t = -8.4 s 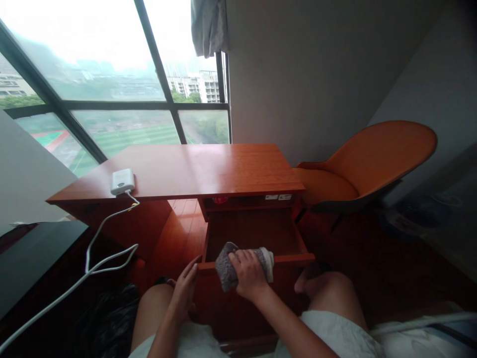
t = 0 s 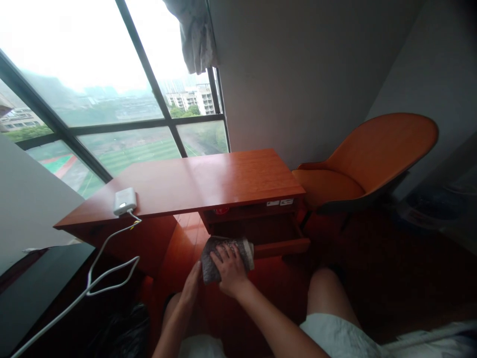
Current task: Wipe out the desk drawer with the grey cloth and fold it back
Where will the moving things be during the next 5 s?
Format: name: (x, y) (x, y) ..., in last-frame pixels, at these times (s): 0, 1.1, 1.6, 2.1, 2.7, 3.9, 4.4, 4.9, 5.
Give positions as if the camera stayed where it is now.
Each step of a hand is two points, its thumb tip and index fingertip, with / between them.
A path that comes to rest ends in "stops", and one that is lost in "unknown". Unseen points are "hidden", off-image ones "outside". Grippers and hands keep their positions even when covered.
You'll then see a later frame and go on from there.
grey patterned cloth: (227, 257) (287, 252) (203, 274) (258, 283) (265, 267) (271, 286) (270, 274) (271, 263) (268, 261)
wooden desk drawer: (255, 238) (253, 240) (255, 237) (253, 231) (250, 217) stops
left hand: (198, 266)/(202, 257) (206, 264)/(206, 255) (201, 249)/(209, 250) (217, 243)/(213, 235) (245, 264)/(244, 253) (253, 277)/(262, 265) (287, 316)/(295, 302) (247, 269)/(263, 265) (254, 264)/(258, 258)
right hand: (217, 279)/(212, 253) (260, 249)/(264, 242) (197, 280)/(197, 268) (263, 285)/(264, 286) (273, 268)/(269, 266) (278, 267)/(270, 272) (284, 263)/(278, 266) (282, 267)/(277, 264) (280, 270)/(277, 265)

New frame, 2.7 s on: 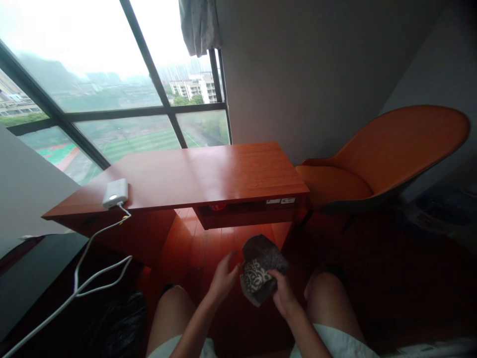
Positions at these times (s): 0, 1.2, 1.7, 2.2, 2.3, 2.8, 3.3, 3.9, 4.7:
grey patterned cloth: (261, 268) (266, 290) (265, 277) (266, 266) (264, 263) (258, 210) (247, 187) (259, 165) (249, 181)
left hand: (239, 264)/(239, 252) (247, 281)/(257, 268) (281, 326)/(290, 310) (241, 271)/(259, 267) (248, 267)/(254, 260) (252, 210)/(250, 202) (233, 186)/(225, 174) (243, 167)/(240, 150) (239, 186)/(240, 177)
right hand: (269, 269)/(265, 267) (274, 270)/(266, 273) (281, 266)/(275, 268) (278, 271)/(273, 267) (276, 275)/(273, 269) (277, 280)/(272, 269) (267, 291)/(264, 284) (262, 299)/(259, 292) (265, 307)/(258, 300)

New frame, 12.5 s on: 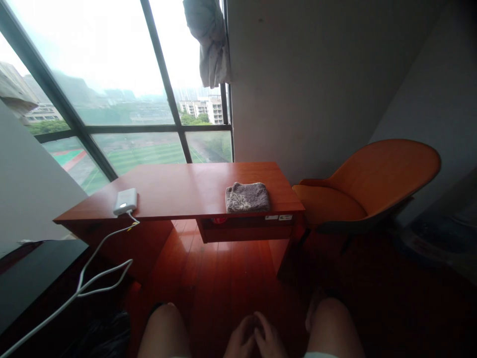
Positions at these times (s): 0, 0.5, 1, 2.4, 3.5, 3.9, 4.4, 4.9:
left hand: (258, 336)/(261, 318) (254, 322)/(255, 306) (253, 318)/(256, 311) (254, 319)/(253, 330) (255, 318)/(255, 329) stops
right hand: (258, 331)/(256, 314) (258, 317)/(255, 304) (257, 317)/(255, 306) (252, 325)/(251, 339) (257, 317)/(252, 317) (255, 319)/(254, 327) (254, 318)/(255, 330) (254, 318)/(255, 331)

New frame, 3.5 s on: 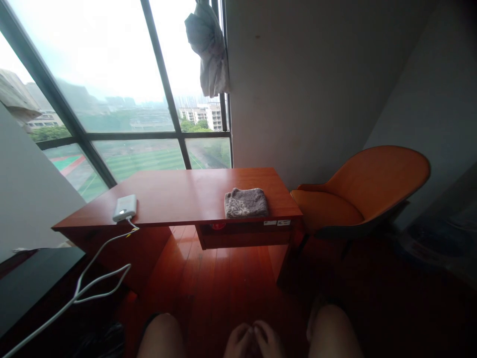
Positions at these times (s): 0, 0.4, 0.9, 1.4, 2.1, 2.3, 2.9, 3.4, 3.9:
right hand: (256, 327)/(251, 327) (254, 328)/(253, 337) (253, 327)/(255, 341) (253, 327)/(255, 341) (254, 328)/(255, 343) (254, 328)/(257, 343) (252, 330)/(252, 338) stops

